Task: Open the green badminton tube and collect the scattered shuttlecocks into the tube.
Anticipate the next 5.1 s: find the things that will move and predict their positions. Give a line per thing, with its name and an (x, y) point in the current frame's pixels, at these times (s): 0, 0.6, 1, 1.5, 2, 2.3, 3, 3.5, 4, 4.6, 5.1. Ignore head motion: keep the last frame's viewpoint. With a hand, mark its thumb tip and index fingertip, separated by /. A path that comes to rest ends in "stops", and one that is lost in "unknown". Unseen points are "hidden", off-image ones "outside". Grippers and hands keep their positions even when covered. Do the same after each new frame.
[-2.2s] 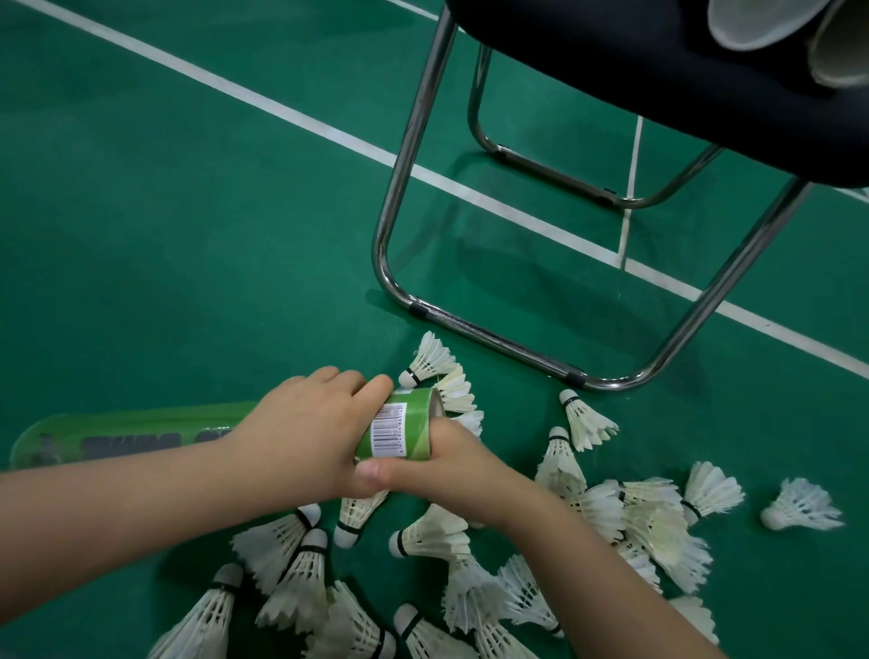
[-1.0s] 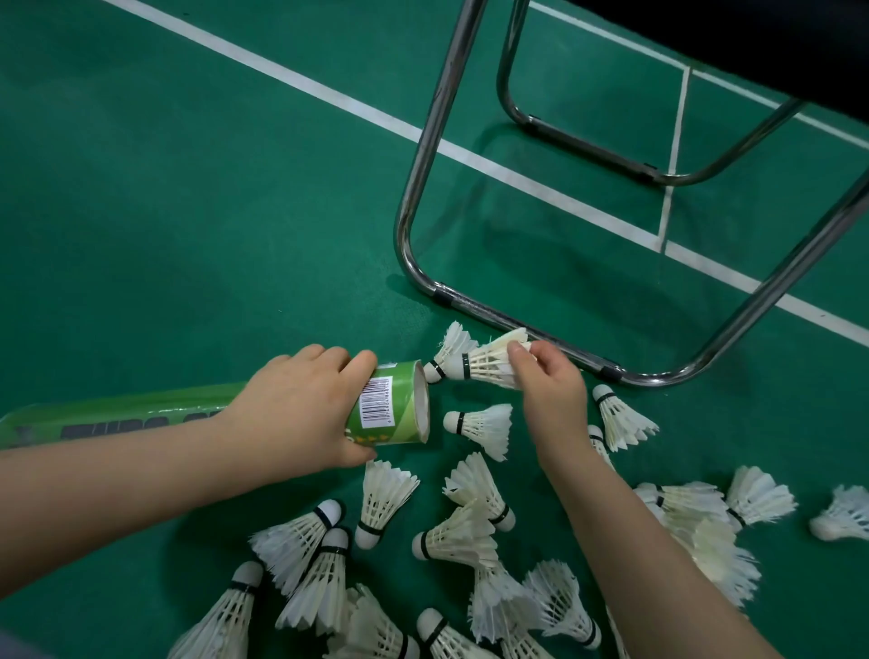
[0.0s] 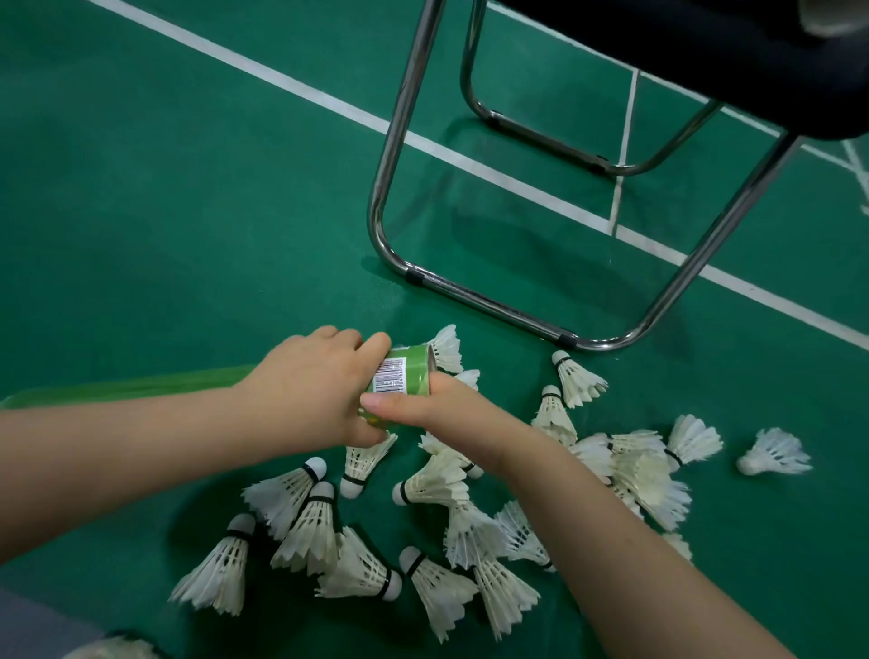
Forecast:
green badminton tube: (231, 380) (224, 416) (188, 437) (186, 435) (196, 419) (198, 411) (163, 412) (159, 424) (175, 425) (363, 403) (198, 412)
white feather shuttlecock: (433, 484) (433, 484) (419, 483) (435, 420) (407, 400) hidden hidden hidden hidden hidden hidden
white feather shuttlecock: (448, 452) (448, 452) (448, 452) (448, 452) (448, 452) (448, 452) (448, 452) (420, 448) (435, 401) (397, 396) hidden
left hand: (392, 424)/(377, 360) (383, 476)/(378, 399) (358, 498)/(350, 414) (348, 491)/(340, 415) (360, 468)/(346, 396) (371, 466)/(361, 391) (328, 457)/(318, 391) (329, 466)/(323, 400) (336, 468)/(328, 403) (363, 451)/(343, 387) (361, 488)/(358, 415)
right hand: (359, 404)/(348, 395) (455, 425)/(459, 404) (434, 478)/(433, 488) (461, 419)/(444, 438) (407, 427)/(375, 422) (413, 477)/(348, 445) (404, 434)/(408, 404) (407, 455)/(415, 400) (454, 360)/(452, 365) (387, 438)/(386, 406) (333, 512)/(315, 462)

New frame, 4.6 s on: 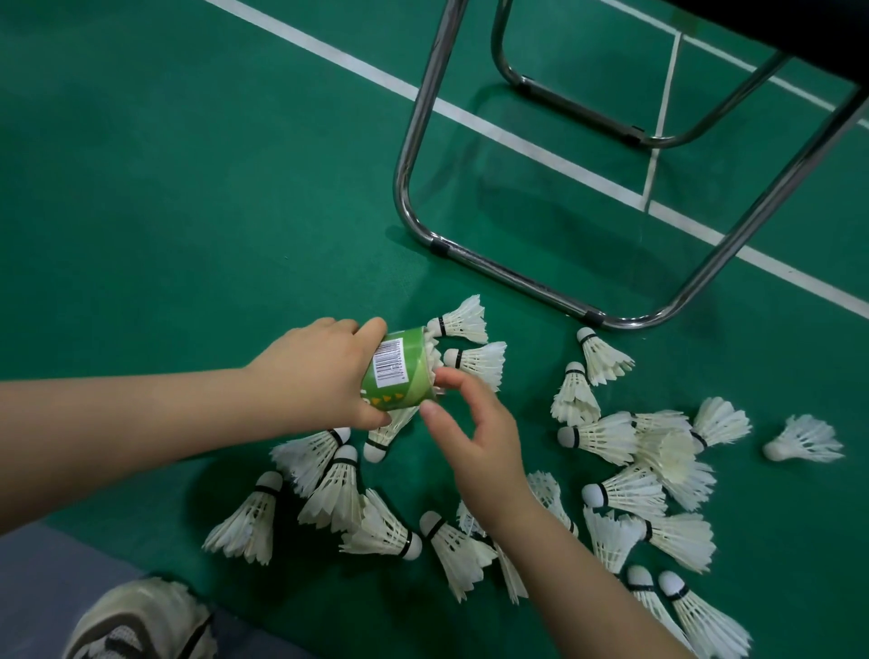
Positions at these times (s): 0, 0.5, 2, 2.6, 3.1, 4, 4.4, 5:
green badminton tube: (394, 370) (238, 369) (305, 334) (312, 342) (334, 357) (347, 324) (356, 325) (319, 334)
white feather shuttlecock: (574, 394) (574, 394) (524, 382) (504, 363) hidden hidden hidden hidden
white feather shuttlecock: (603, 356) (603, 356) (603, 356) (603, 356) (603, 356) (603, 349) (587, 356) (512, 335)
left hand: (393, 415)/(374, 353) (392, 451)/(388, 381) (435, 395)/(433, 335) (446, 407)/(447, 339) (464, 447)/(470, 365) (471, 386)/(469, 329) (474, 386)/(472, 329) (453, 394)/(445, 327)
right hand: (421, 402)/(421, 371) (367, 471)/(349, 422) (531, 376)/(541, 363) (504, 384)/(505, 362) (452, 459)/(430, 417) (578, 356)/(595, 341) (600, 349)/(598, 341) (497, 357)/(521, 309)

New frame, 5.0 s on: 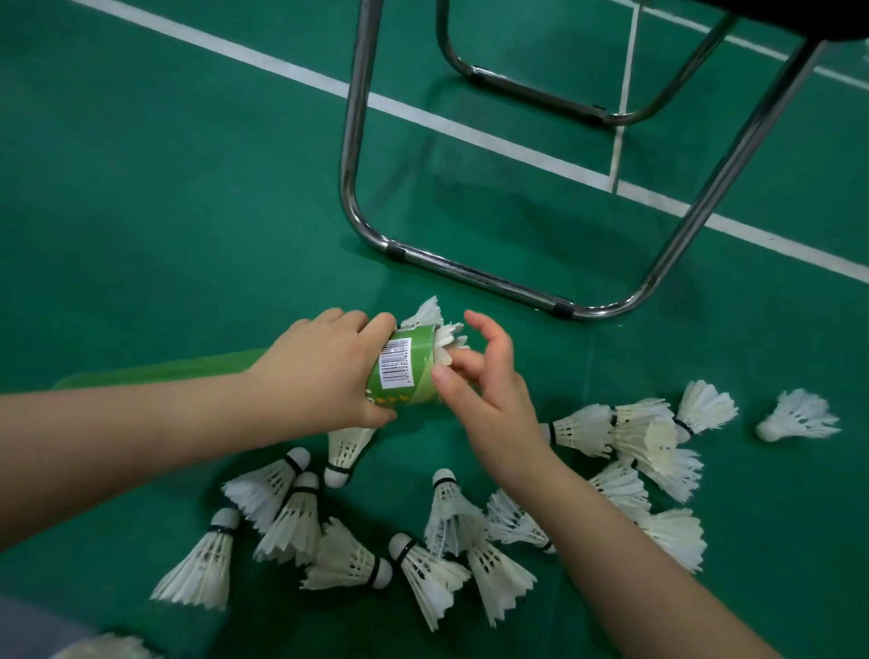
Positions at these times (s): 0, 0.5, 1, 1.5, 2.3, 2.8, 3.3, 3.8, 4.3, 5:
green badminton tube: (244, 363) (162, 371) (306, 217) (276, 225) (315, 73) outside outside outside outside (199, 153)
left hand: (400, 412)/(389, 340) (360, 410)/(339, 329) (338, 297)/(302, 214) (362, 117)/(341, 65) outside outside outside outside outside (294, 104)/outside
right hand: (432, 370)/(457, 314) (334, 428)/(322, 378) (252, 257)/(275, 272) outside/(287, 51) outside outside outside outside outside outside

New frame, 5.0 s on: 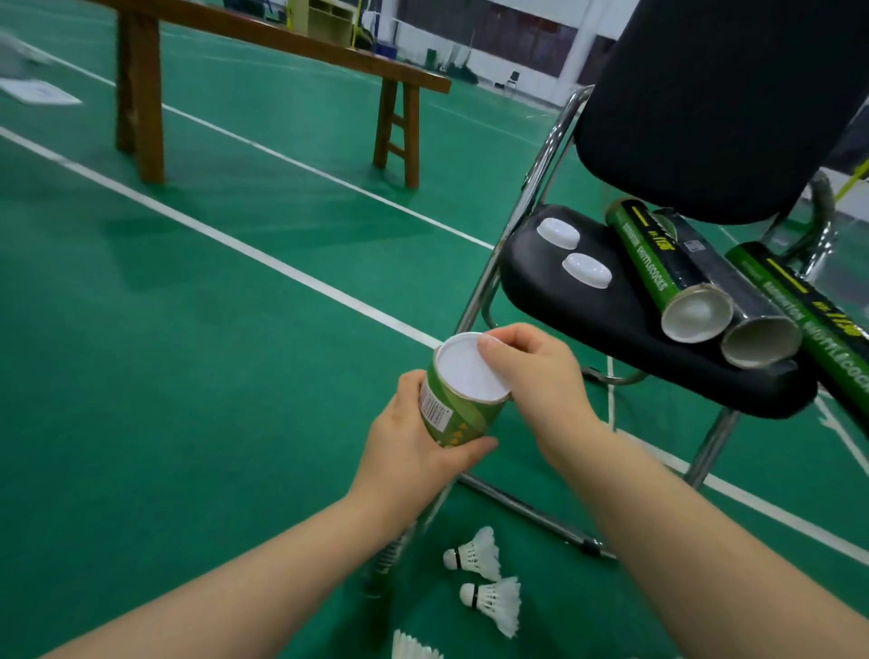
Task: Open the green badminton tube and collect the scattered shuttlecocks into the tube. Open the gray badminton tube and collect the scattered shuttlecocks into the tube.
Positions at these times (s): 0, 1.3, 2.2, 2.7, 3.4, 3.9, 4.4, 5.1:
green badminton tube: (437, 455) (408, 488) (437, 542) (628, 471) outside (867, 293) (765, 264) (760, 330)
gray badminton tube: (722, 283) (722, 283) (722, 283) (722, 283) (722, 283) (722, 283) (752, 289) (751, 284)
white plastic tube lid: (471, 367) (435, 393) (473, 452) (761, 463) outside (868, 337) hidden hidden
left hand: (495, 440)/(443, 382) (418, 369)/(440, 367) (460, 426)/(472, 413) (750, 441)/(743, 325) outside (839, 344)/(843, 275) (767, 361)/(767, 272) (702, 305)/(712, 277)
right hand: (481, 340)/(478, 350) (442, 370)/(447, 349) (450, 452)/(433, 446) (707, 544)/(637, 368) outside (862, 324)/(861, 287) (800, 338)/(780, 307) (682, 347)/(740, 268)

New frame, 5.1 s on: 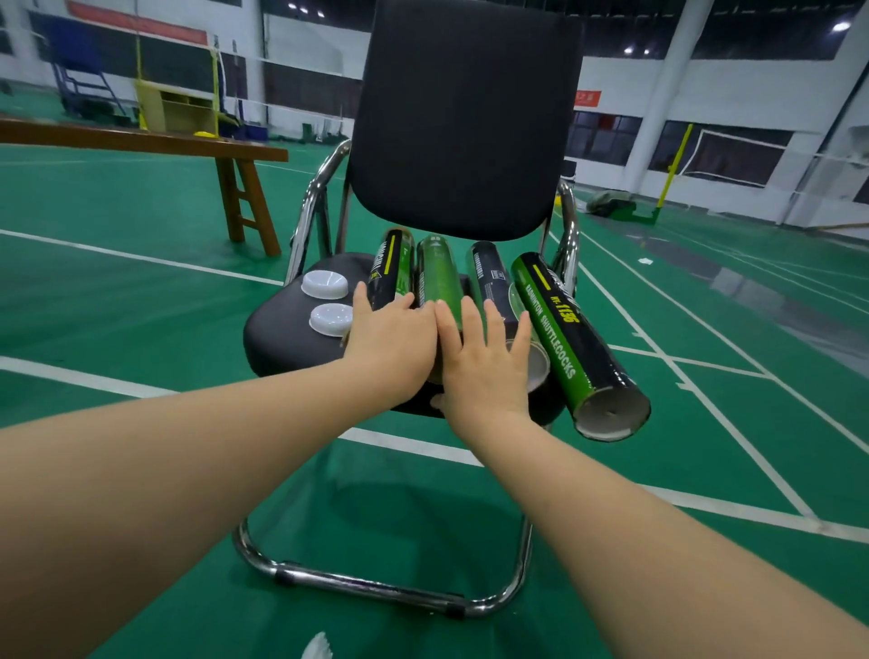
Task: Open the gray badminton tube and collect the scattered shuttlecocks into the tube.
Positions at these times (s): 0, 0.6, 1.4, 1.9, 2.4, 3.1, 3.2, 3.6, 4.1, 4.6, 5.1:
gray badminton tube: (496, 296) (479, 206) hidden hidden outside outside outside (89, 635) (104, 658) outside outside
left hand: (429, 333)/(439, 301) (525, 332)/(488, 145) unknown
right hand: (430, 378)/(442, 291) (460, 291)/(549, 198) unknown

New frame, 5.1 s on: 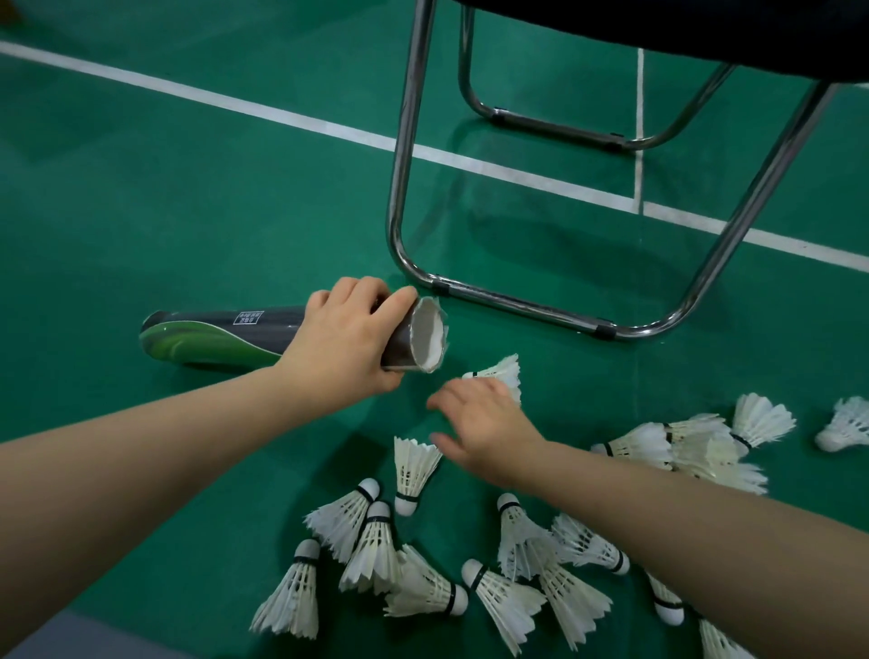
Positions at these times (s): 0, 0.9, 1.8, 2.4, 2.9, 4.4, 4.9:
gray badminton tube: (285, 337) (244, 373) (169, 441) (94, 496) (78, 531) (125, 518) (97, 518)
white feather shuttlecock: (413, 473) (443, 380) hidden hidden hidden hidden hidden
left hand: (392, 376)/(406, 293) (353, 426)/(372, 349) (348, 448)/(332, 365) (280, 482)/(280, 395) (274, 512)/(278, 425) (311, 533)/(318, 441) (282, 515)/(294, 429)
right hand: (428, 428)/(425, 393) (460, 357)/(458, 364) (306, 475)/(311, 461) (325, 495)/(344, 435) (362, 567)/(367, 500) (286, 568)/(272, 552) (285, 590)/(309, 516)

